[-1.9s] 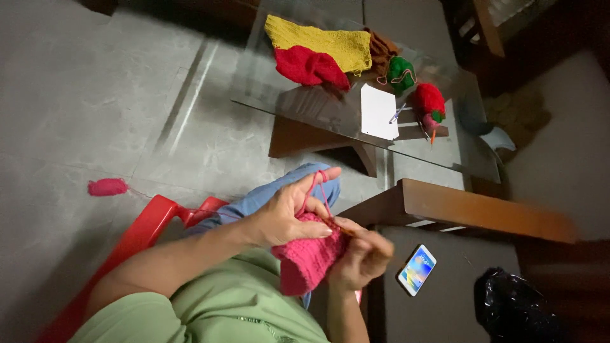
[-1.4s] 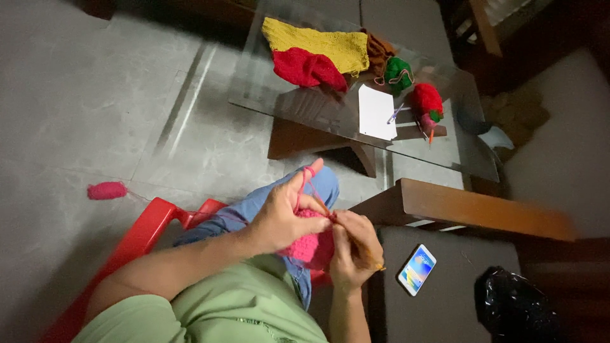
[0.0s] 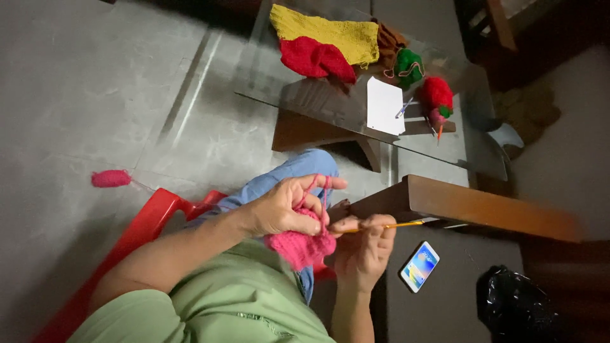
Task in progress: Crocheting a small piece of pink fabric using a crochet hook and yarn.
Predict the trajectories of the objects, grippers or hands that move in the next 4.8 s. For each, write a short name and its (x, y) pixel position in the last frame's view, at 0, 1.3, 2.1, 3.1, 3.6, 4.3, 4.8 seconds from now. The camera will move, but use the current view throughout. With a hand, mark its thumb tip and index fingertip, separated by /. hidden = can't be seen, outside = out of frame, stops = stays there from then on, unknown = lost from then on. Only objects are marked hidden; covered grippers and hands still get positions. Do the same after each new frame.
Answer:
pink crocheted fabric: (301, 246) (295, 252) (319, 240) (317, 239) (315, 238) (300, 235) (313, 240)
orange crochet hook: (377, 227) (384, 236) (362, 228) (380, 223) (383, 229) (338, 245) (372, 259)
left hand: (320, 231)/(331, 220) (318, 236)/(349, 203) (327, 224)/(329, 195) (323, 225)/(341, 185) (320, 224)/(338, 190) (326, 222)/(333, 183) (323, 220)/(331, 196)
right hand: (377, 229)/(365, 225) (384, 238)/(381, 233) (365, 233)/(368, 231) (382, 223)/(374, 219) (379, 227)/(372, 224) (330, 234)/(335, 231) (369, 262)/(372, 252)

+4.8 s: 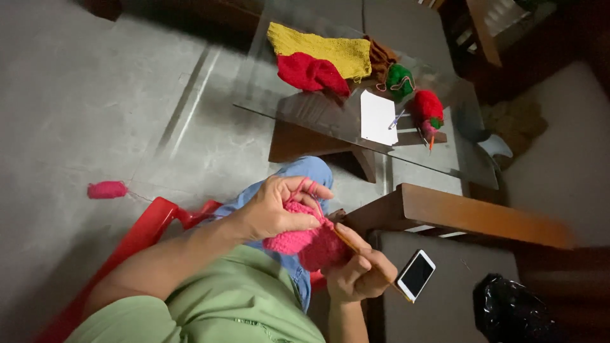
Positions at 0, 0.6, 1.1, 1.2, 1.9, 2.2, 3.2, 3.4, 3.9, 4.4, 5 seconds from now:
pink crocheted fabric: (311, 242) (317, 252) (319, 258) (321, 252) (313, 245) (307, 246) (307, 240) (300, 239) (311, 246) (325, 260) (331, 272)
orange crochet hook: (368, 259) (376, 241) (374, 244) (370, 250) (383, 252) (382, 246) (374, 252) (376, 249) (371, 235) (373, 231) (372, 238)
left hand: (320, 223)/(328, 200) (327, 235)/(338, 214) (342, 246)/(343, 166) (342, 234)/(342, 165) (327, 230)/(333, 200) (324, 230)/(342, 183) (325, 221)/(335, 180) (318, 226)/(336, 194) (327, 232)/(342, 203) (324, 217)/(319, 218) (327, 222)/(339, 173)
right hand: (365, 262)/(367, 253) (368, 239)/(365, 233) (370, 244)/(367, 238) (364, 247)/(364, 239) (380, 251)/(376, 243) (383, 246)/(373, 241) (363, 248)/(366, 240) (374, 251)/(372, 241) (371, 236)/(365, 232) (380, 232)/(371, 230) (383, 238)/(371, 238)

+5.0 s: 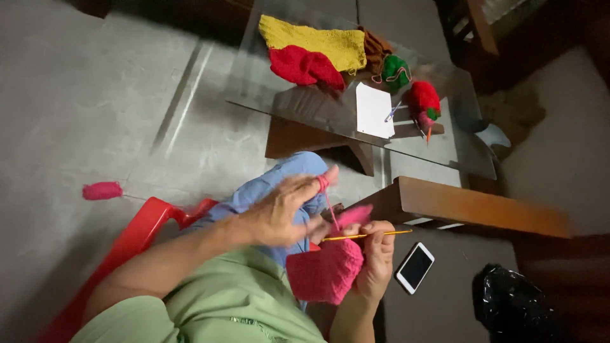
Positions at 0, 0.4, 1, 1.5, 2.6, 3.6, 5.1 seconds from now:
pink crocheted fabric: (326, 270) (320, 267) (313, 241) (314, 250) (316, 228) (305, 243) (301, 242)
orange crochet hook: (367, 234) (360, 236) (354, 246) (377, 232) (341, 261) (353, 242) (343, 236)
left hand: (322, 220)/(332, 169) (298, 243)/(323, 200) (328, 235)/(334, 184) (317, 230)/(323, 223) (320, 216)/(327, 203) (324, 230)/(329, 166) (318, 231)/(313, 155)
right hand: (378, 234)/(366, 234) (372, 233)/(360, 235) (348, 252)/(348, 249) (382, 233)/(371, 227) (330, 245)/(335, 239) (353, 244)/(348, 234) (344, 242)/(343, 232)

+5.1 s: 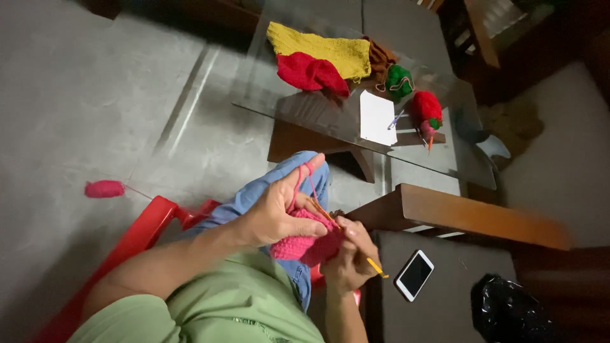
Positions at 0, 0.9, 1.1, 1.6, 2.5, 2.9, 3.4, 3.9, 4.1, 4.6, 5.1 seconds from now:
pink crocheted fabric: (307, 243) (309, 258) (314, 252) (307, 241) (303, 255) (305, 246) (302, 245) (308, 249) (304, 248) (303, 249) (294, 252)
orange crochet hook: (349, 238) (373, 246) (365, 244) (353, 237) (381, 254) (365, 265) (359, 273) (364, 262) (363, 269) (369, 278) (380, 251)
left hand: (325, 232)/(321, 158) (327, 236)/(340, 185) (332, 235)/(338, 173) (328, 228)/(330, 170) (319, 234)/(338, 194) (325, 228)/(330, 175) (325, 226)/(337, 176) (328, 228)/(332, 225) (323, 223)/(334, 171) (324, 231)/(343, 187) (316, 240)/(342, 210)
right hand: (349, 244)/(348, 234) (371, 247)/(365, 241) (365, 246)/(358, 233) (352, 242)/(349, 230) (389, 261)/(379, 247) (358, 261)/(362, 253) (344, 276)/(357, 265) (369, 272)/(363, 259) (366, 284)/(360, 260) (373, 283)/(364, 267) (387, 253)/(380, 246)

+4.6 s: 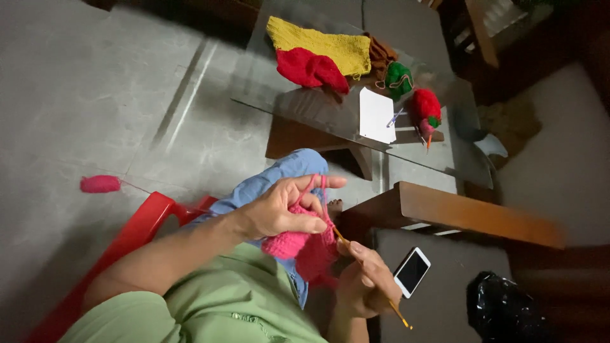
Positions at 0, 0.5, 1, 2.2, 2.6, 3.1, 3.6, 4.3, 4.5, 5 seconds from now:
pink crocheted fabric: (303, 247) (295, 250) (309, 237) (288, 189) (300, 205) (320, 222) (308, 227) (302, 244) (302, 245) (300, 241)
orange crochet hook: (370, 276) (381, 250) (359, 215) (323, 180) (338, 179) (361, 223) (351, 223) (364, 215) (371, 224) (334, 241)
left hand: (325, 229)/(344, 185) (317, 238)/(342, 208) (319, 230)/(331, 182) (278, 176)/(281, 151) (282, 188)/(296, 146) (323, 203)/(320, 145) (332, 218)/(321, 153) (310, 229)/(321, 170) (311, 228)/(322, 175) (323, 222)/(316, 158)
right hand: (373, 282)/(365, 266) (388, 251)/(381, 245) (367, 216)/(358, 214) (315, 177)/(313, 178) (334, 174)/(329, 178) (359, 228)/(361, 218) (352, 216)/(338, 207) (379, 215)/(365, 213) (381, 224)/(366, 219) (325, 238)/(330, 233)

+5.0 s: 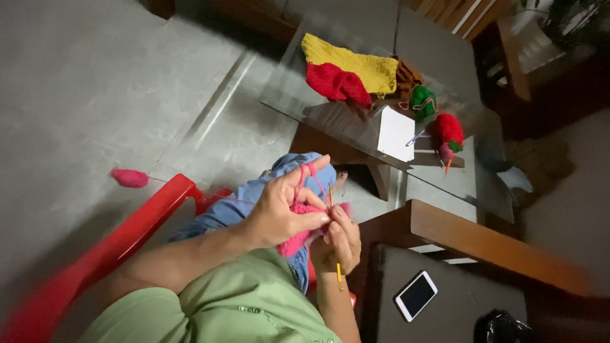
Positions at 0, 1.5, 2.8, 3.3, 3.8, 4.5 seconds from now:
pink crocheted fabric: (303, 232) (314, 237) (317, 225) (319, 235) (326, 226) (319, 232)
orange crochet hook: (335, 238) (363, 240) (378, 253) (382, 235) (368, 257) (377, 252)
left hand: (327, 217)/(328, 158) (335, 231)/(348, 177) (318, 207)/(340, 188) (324, 215)/(342, 189) (333, 209)/(338, 185) (330, 209)/(333, 197)
right hand: (327, 234)/(333, 230) (362, 244)/(360, 232) (373, 252)/(363, 244) (383, 237)/(373, 229) (358, 249)/(357, 234) (373, 250)/(370, 236)

